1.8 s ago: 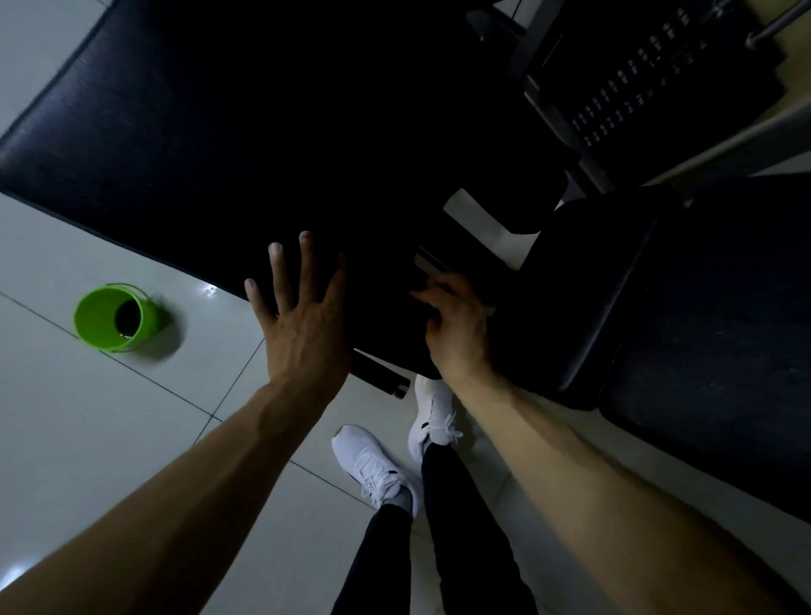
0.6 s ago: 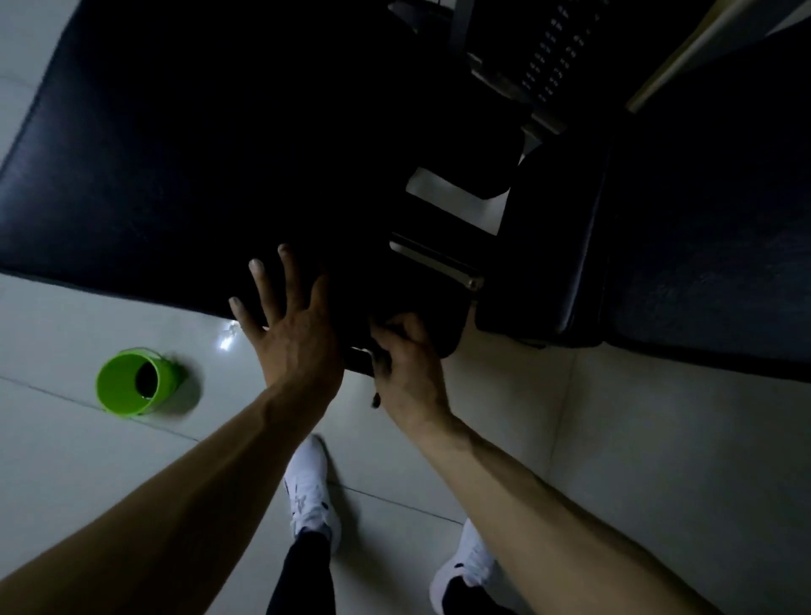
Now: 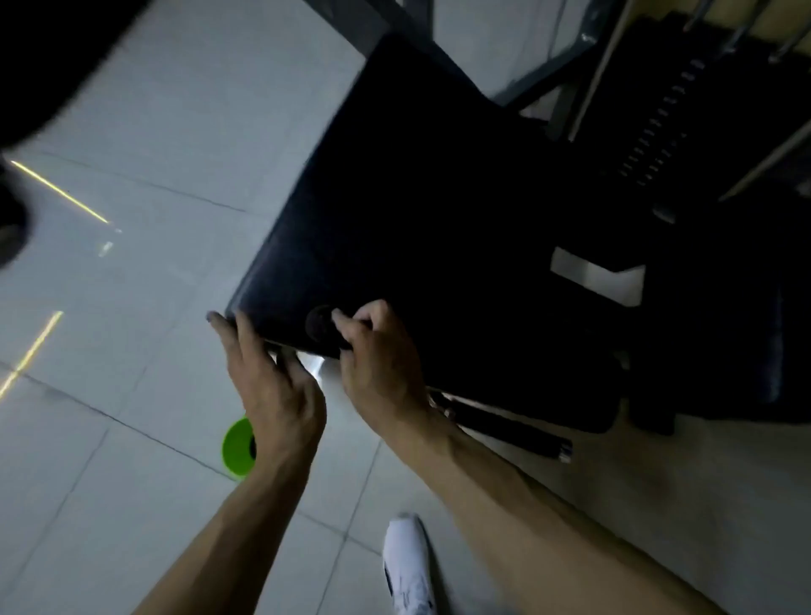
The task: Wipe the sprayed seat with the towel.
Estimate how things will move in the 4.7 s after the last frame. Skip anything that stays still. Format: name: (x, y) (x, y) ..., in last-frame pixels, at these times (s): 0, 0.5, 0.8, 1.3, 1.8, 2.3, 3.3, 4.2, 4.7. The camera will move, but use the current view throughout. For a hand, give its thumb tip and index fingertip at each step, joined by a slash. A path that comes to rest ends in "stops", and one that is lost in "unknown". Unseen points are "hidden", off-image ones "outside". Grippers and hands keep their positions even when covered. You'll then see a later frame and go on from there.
small dark towel: (326, 327) (236, 333) (334, 386) (411, 394) (403, 401) (415, 404) (581, 440) (514, 424) (461, 418)
left hand: (278, 358)/(231, 315) (181, 345)/(227, 328) (197, 354)/(237, 325) (323, 348)/(319, 337) (347, 339)/(321, 333) (378, 352)/(366, 346) (483, 381)/(423, 359) (369, 354)/(361, 342) (361, 354)/(359, 347)
right hand: (352, 350)/(341, 310) (261, 357)/(247, 346) (337, 391)/(337, 368) (432, 400)/(408, 386) (415, 402)/(406, 387) (429, 403)/(422, 392) (585, 428)/(572, 420) (509, 421)/(504, 410) (475, 416)/(456, 402)

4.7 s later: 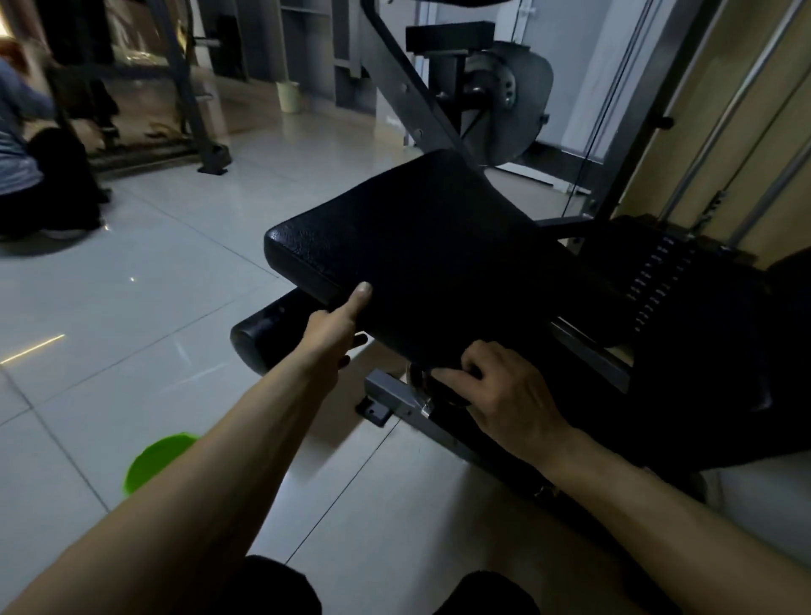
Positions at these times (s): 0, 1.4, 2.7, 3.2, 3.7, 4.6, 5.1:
small dark towel: (444, 384) (295, 283) (279, 214) (318, 192) (368, 177) (390, 174) (414, 163)
left hand: (370, 281)/(362, 305) (199, 226)/(269, 243) (277, 218)/(295, 200) (315, 195)/(332, 179) (362, 179)/(375, 166) (382, 182)/(392, 159) (400, 171)/(418, 165)
right hand: (459, 383)/(442, 366) (298, 279)/(299, 267) (323, 217)/(367, 198) (351, 212)/(384, 207) (374, 208)/(396, 193) (409, 178)/(421, 172) (408, 181)/(430, 176)

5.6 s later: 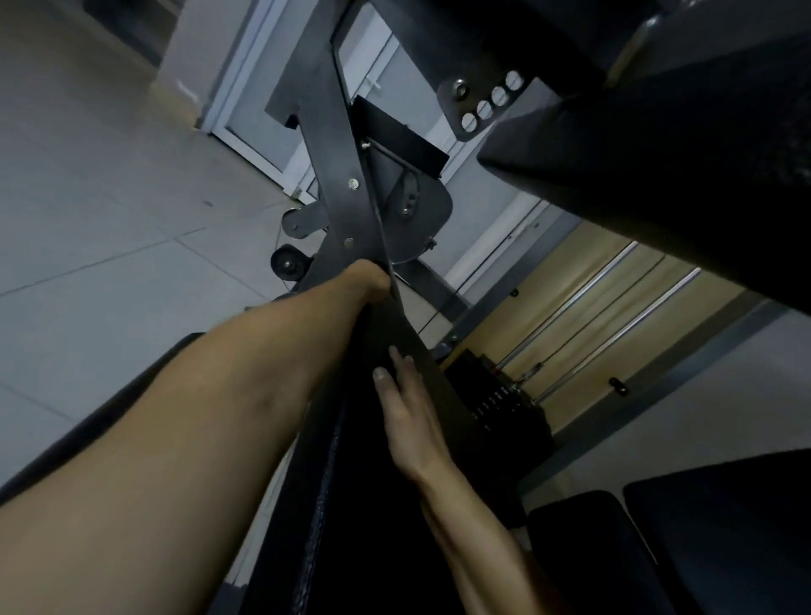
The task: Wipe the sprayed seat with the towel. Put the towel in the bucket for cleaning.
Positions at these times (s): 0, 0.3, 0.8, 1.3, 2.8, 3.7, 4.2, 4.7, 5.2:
small dark towel: (371, 294) (365, 277) (362, 300) (363, 317) (339, 466) (239, 566) outside outside outside
left hand: (380, 283)/(375, 287) (362, 288)/(359, 298) (357, 307)/(363, 314) (358, 330)/(364, 331) (338, 506)/(363, 444) outside/(219, 550) outside outside outside
right hand: (376, 361)/(389, 341) (375, 362)/(388, 341) (374, 362)/(388, 341) (378, 359)/(390, 341) (383, 465)/(384, 417) (413, 453)/(401, 422) (429, 515)/(421, 456) outside outside

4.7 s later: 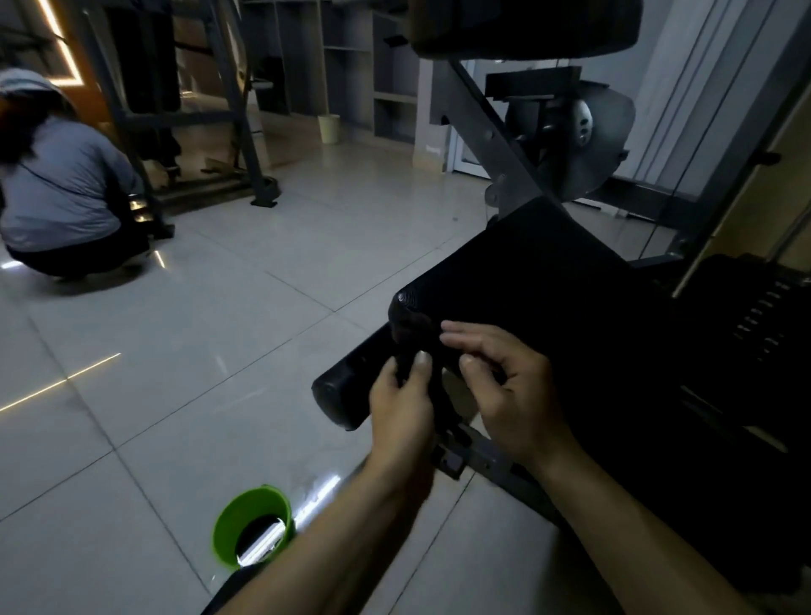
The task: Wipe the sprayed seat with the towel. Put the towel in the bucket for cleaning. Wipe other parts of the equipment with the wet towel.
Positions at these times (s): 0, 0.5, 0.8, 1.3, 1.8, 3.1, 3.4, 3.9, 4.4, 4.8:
small dark towel: (416, 349) (312, 441) (293, 473) (273, 502) (246, 503) (240, 493) (235, 493) (236, 506) (251, 508) (288, 477)
left hand: (422, 353)/(435, 343) (309, 450)/(325, 431) (282, 476)/(295, 444) (254, 511)/(267, 494) (241, 483)/(248, 479) (235, 470)/(230, 490) (226, 470)/(218, 488) (229, 492)/(227, 514) (238, 493)/(242, 509) (246, 530)/(250, 526)
right hand: (467, 356)/(443, 335) (320, 377)/(297, 425) (299, 444)/(271, 485) (267, 470)/(252, 508) (249, 496)/(247, 505) (250, 473)/(243, 496) (236, 455)/(237, 496) (239, 471)/(253, 499) (250, 476)/(258, 503) (299, 447)/(295, 473)

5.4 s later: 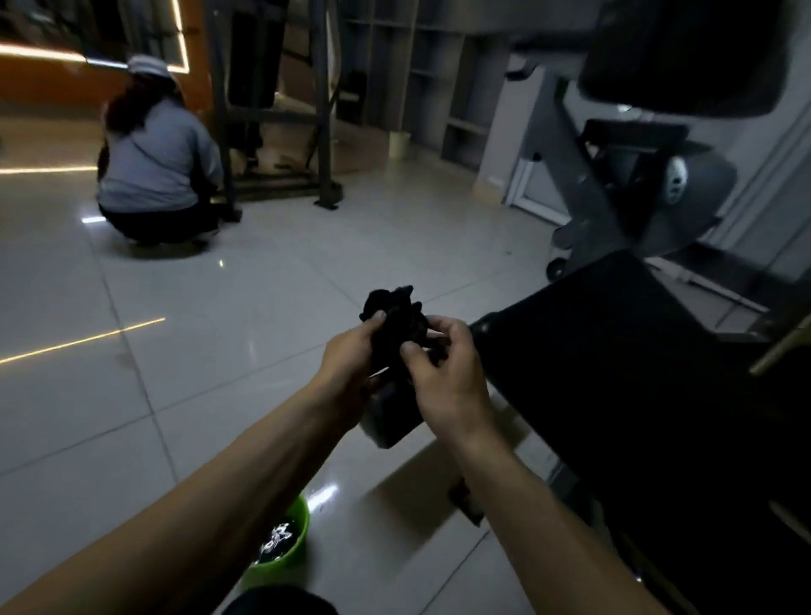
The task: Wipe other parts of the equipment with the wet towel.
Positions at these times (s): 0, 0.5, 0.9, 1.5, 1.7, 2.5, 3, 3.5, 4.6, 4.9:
small dark towel: (395, 325) (470, 312) (490, 303) (558, 280) (546, 264) (580, 244) (592, 238) (581, 260) (561, 277) (556, 291)
left hand: (387, 317)/(397, 330) (460, 300)/(459, 328) (516, 322)/(497, 287) (560, 279)/(558, 269) (553, 256)/(556, 275) (584, 246)/(586, 250) (590, 244)/(599, 238) (574, 265)/(593, 247) (556, 283)/(577, 265) (547, 296)/(566, 280)
right hand: (407, 340)/(421, 320) (546, 349)/(553, 336) (566, 313)/(571, 302) (574, 305)/(584, 291) (568, 303)/(577, 287) (574, 282)/(588, 270) (569, 280)/(587, 278) (578, 288)/(588, 286) (602, 294)/(592, 289) (596, 295)/(585, 288)

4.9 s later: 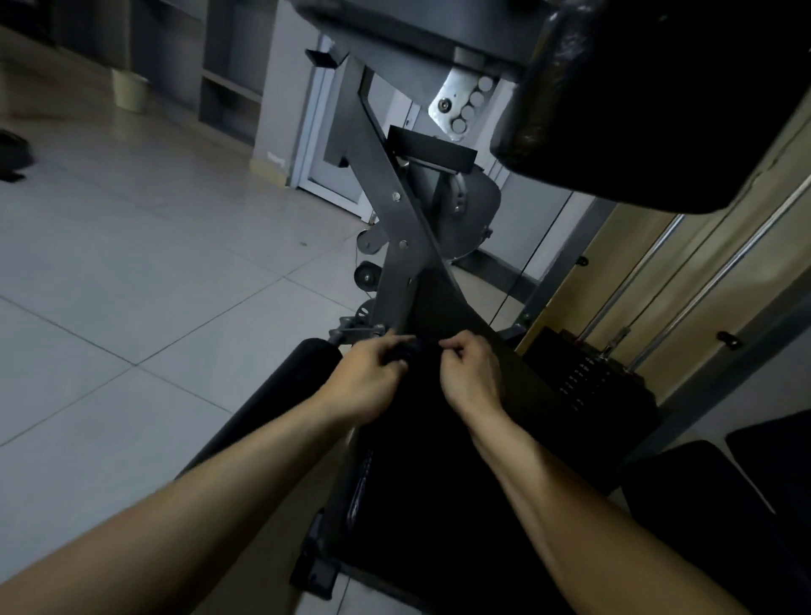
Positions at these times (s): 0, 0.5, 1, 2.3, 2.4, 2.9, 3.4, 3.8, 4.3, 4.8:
small dark towel: (408, 354) (395, 371) (399, 351) (523, 569) (536, 514) (479, 611) (466, 610) outside outside (580, 608)
left hand: (401, 364)/(417, 338) (393, 382)/(416, 353) (396, 367)/(413, 349) outside/(510, 534) (462, 613)/(448, 515) (406, 489)/(338, 466) (434, 501)/(312, 490) (513, 555)/(377, 529) outside/(552, 534) outside/(534, 537)
right hand: (445, 348)/(434, 341) (437, 413)/(439, 377) (435, 396)/(444, 367) (504, 570)/(509, 502) (515, 531)/(542, 465) (509, 604)/(468, 576) (493, 593)/(454, 573) outside outside outside/(575, 557)

